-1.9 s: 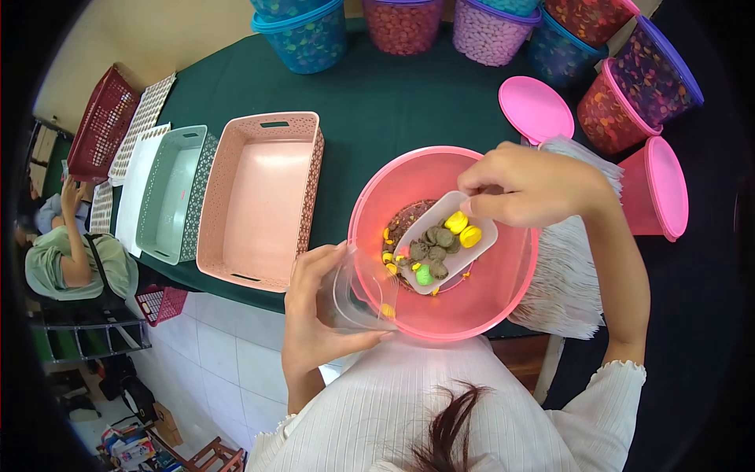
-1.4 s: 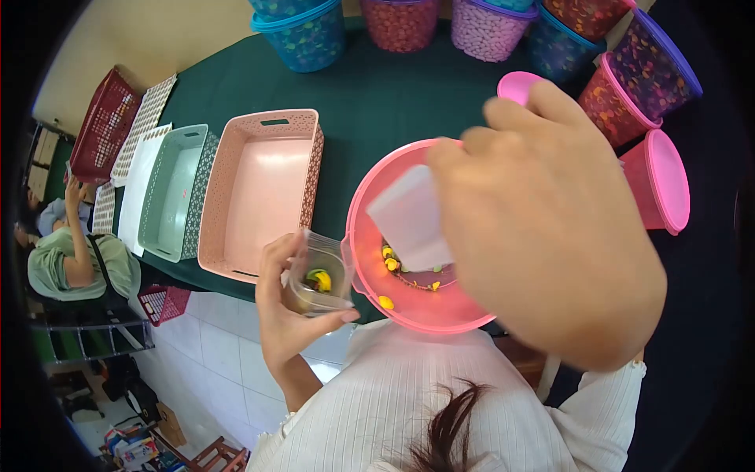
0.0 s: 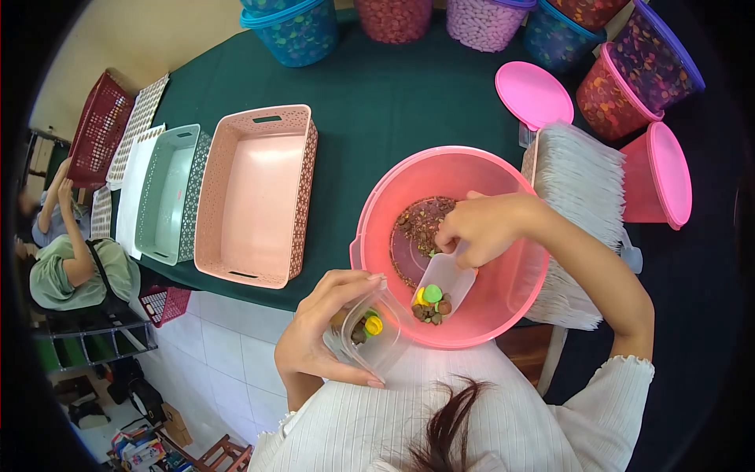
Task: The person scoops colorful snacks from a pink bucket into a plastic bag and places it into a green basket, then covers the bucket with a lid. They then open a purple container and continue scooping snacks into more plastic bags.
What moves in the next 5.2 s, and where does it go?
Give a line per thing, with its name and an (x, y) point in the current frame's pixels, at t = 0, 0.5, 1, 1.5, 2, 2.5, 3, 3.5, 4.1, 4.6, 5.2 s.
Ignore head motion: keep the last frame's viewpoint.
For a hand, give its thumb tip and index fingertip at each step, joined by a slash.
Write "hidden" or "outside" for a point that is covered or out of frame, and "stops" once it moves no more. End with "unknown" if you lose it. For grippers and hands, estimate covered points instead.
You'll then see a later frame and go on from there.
translucent plastic scoop: (446, 281) (475, 254) (478, 223) (453, 256) (435, 277) (455, 265) (460, 280) hidden hidden hidden hidden
clear plastic bag with snacks: (367, 329) (372, 320) (374, 316) (374, 318) (374, 317) (383, 292) (397, 289) (404, 302) (418, 341) (354, 348) (198, 381)
left hand: (380, 385)/(380, 284) (405, 378)/(381, 275) (406, 369)/(377, 272) (406, 374)/(380, 273) (405, 375)/(379, 272) (424, 345)/(383, 250) (430, 344)/(385, 249) (433, 374)/(346, 282) (385, 356)/(391, 337) (293, 370)/(299, 366) (161, 391)/(162, 382)
right hand: (473, 268)/(471, 258) (533, 238)/(538, 224) (505, 229)/(509, 228) (432, 253)/(436, 251) (453, 258)/(455, 252) (498, 248)/(515, 240) (479, 273)/(484, 262) (469, 330)/(454, 305) (486, 360)/(445, 341) (352, 370)/(338, 356) (159, 389)/(154, 382)

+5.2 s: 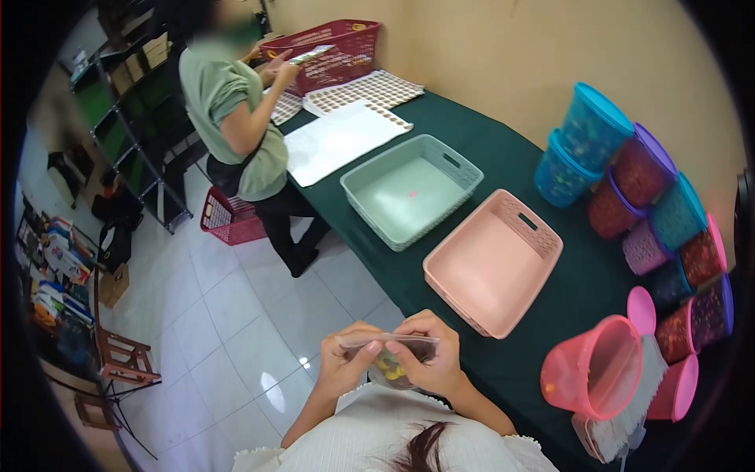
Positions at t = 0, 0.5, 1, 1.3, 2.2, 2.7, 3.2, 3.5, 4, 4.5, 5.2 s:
translucent plastic scoop: hidden hidden hidden hidden hidden (592, 376) (592, 376) (568, 386) (672, 411) (629, 447) (629, 447)
clear plastic bag with snacks: (393, 360) (359, 300) (368, 228) (361, 152) (413, 196) (413, 196) (413, 196) (413, 196) (413, 196) hidden hidden
left hand: (381, 347)/(388, 338) (340, 279)/(341, 270) (341, 187)/(351, 186) (325, 123)/(339, 126) (425, 173)/(428, 153) (521, 329)/(534, 315) (586, 360)/(596, 344) (598, 356)/(605, 339) (594, 335)/(594, 327) (617, 343)/(612, 332) (601, 400)/(597, 365)
right hand: (391, 345)/(400, 334) (344, 267)/(350, 257) (370, 184)/(365, 183) (407, 176)/(415, 162) (440, 359)/(433, 353) outside (610, 372)/(608, 376) (548, 372)/(547, 361) (666, 428)/(669, 426) (630, 457)/(637, 458) (625, 310)/(626, 307)

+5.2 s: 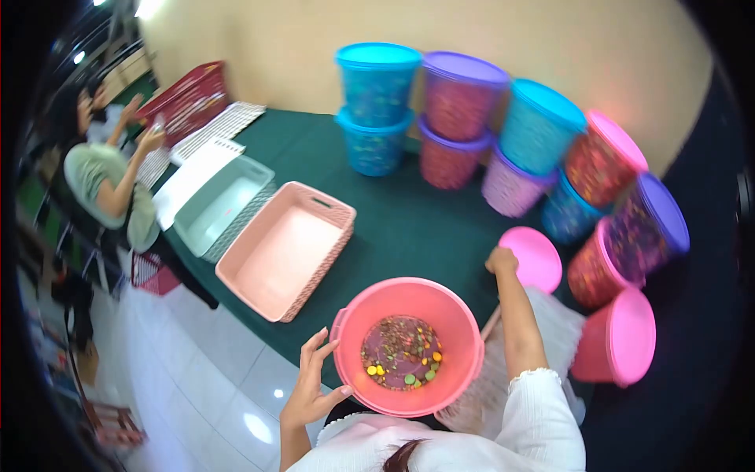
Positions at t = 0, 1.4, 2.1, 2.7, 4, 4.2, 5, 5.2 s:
pink bucket: (407, 347) (403, 357) (394, 298) (389, 287) (400, 300) (397, 323) (674, 320) (664, 320)
pink round lid: (530, 260) (403, 349) (397, 288) (394, 279) (406, 288) (404, 316) (702, 302) (689, 302)
left hand: (356, 390)/(338, 345) (335, 329)/(341, 337) (339, 302)/(349, 311) (391, 134)/(390, 132) (435, 223)/(428, 231) (394, 198)/(400, 208) (386, 304)/(386, 282) unknown
right hand: (496, 261)/(499, 258) (423, 428)/(411, 416) (457, 323)/(456, 318) (505, 184)/(504, 187) (432, 228)/(434, 242) (419, 267)/(438, 264) (703, 341)/(699, 347) (694, 339)/(690, 344)

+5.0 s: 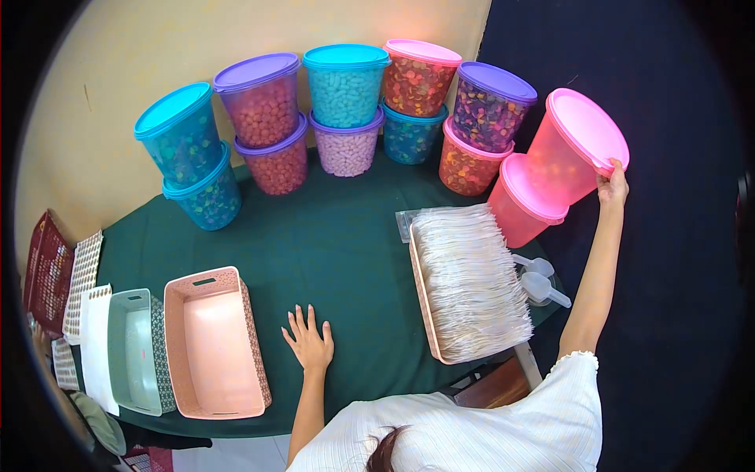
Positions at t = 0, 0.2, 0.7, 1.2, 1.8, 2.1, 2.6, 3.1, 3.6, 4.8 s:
pink bucket: (569, 156) (559, 162) (553, 150) stops
pink round lid: (587, 130) (574, 136) (567, 130) stops
purple snack container: (490, 110) (490, 110) (490, 110) (487, 109) (484, 97) (442, 108) (320, 239) (330, 333) (346, 379) (347, 372)
purple round lid: (497, 81) (497, 81) (497, 81) (501, 80) (497, 68) (454, 74) (313, 217) (322, 339) (335, 389) (306, 398)
right hand: (610, 155)/(609, 160) (600, 158)/(598, 163) (511, 134)/(502, 142) (499, 82)/(494, 110) (503, 76)/(494, 99) (475, 97)/(457, 113) (370, 240)/(350, 235) (385, 360)/(363, 355) (406, 395)/(400, 376) (243, 355)/(258, 358)

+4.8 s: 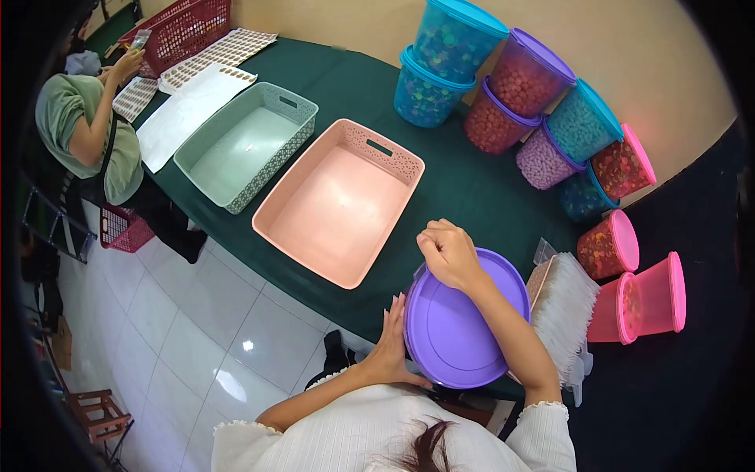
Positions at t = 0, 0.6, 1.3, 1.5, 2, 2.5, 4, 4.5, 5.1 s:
purple snack container: (464, 321) (464, 323) (470, 322) (470, 323) (468, 321) (471, 318) (496, 297) (485, 293) (476, 284)
purple round lid: (467, 319) (467, 320) (469, 318) (469, 317) (469, 318) (478, 313) (698, 307) (684, 308) (683, 310)
left hand: (431, 379)/(407, 302) (434, 365)/(420, 308) (445, 362)/(428, 303) (445, 361)/(430, 304) (436, 361)/(419, 306) (445, 356)/(415, 294) (457, 343)/(451, 312) (449, 339)/(444, 310) (435, 333)/(435, 303)
right hand: (424, 242)/(429, 254) (410, 253)/(418, 265) (409, 278)/(423, 280) (413, 272)/(425, 274) (416, 265)/(428, 268) (436, 252)/(450, 258) (691, 348)/(694, 348) (688, 345)/(686, 346) (642, 384)/(642, 384)

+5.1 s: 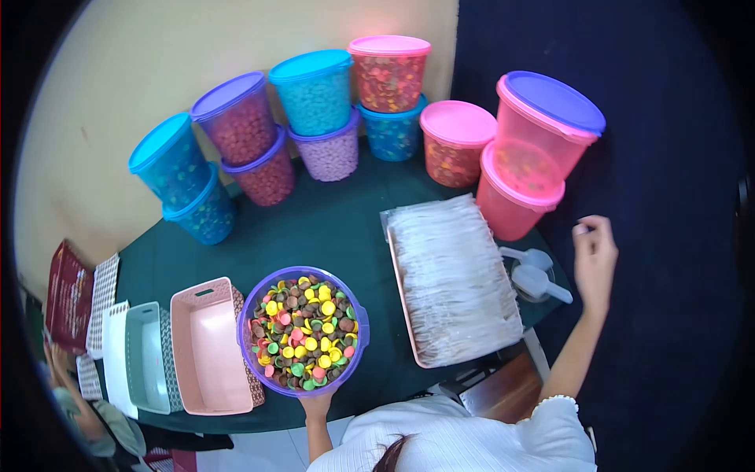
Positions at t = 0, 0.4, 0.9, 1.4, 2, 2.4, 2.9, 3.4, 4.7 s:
translucent plastic scoop: (534, 282) (534, 282) (534, 282) (534, 282) (534, 282) (534, 282) (533, 276) (539, 263) (269, 412)
empty clear plastic bag: hidden hidden hidden hidden (466, 251) (425, 292) (246, 376) (205, 419) (225, 363)
left hand: (336, 379)/(310, 361) (324, 381)/(290, 361) (391, 390)/(388, 381) (423, 358)/(420, 351) (426, 331)/(402, 311) (372, 337)/(377, 336) (232, 404)/(228, 387) (200, 448)/(194, 439) (268, 427)/(260, 416)
right hand: (581, 229)/(584, 227) (500, 350)/(507, 345) (516, 309)/(516, 305) (458, 294)/(464, 289) (498, 259)/(495, 254) (557, 258)/(559, 244) (549, 291)/(551, 277) (555, 278)/(559, 268) (260, 424)/(245, 389)

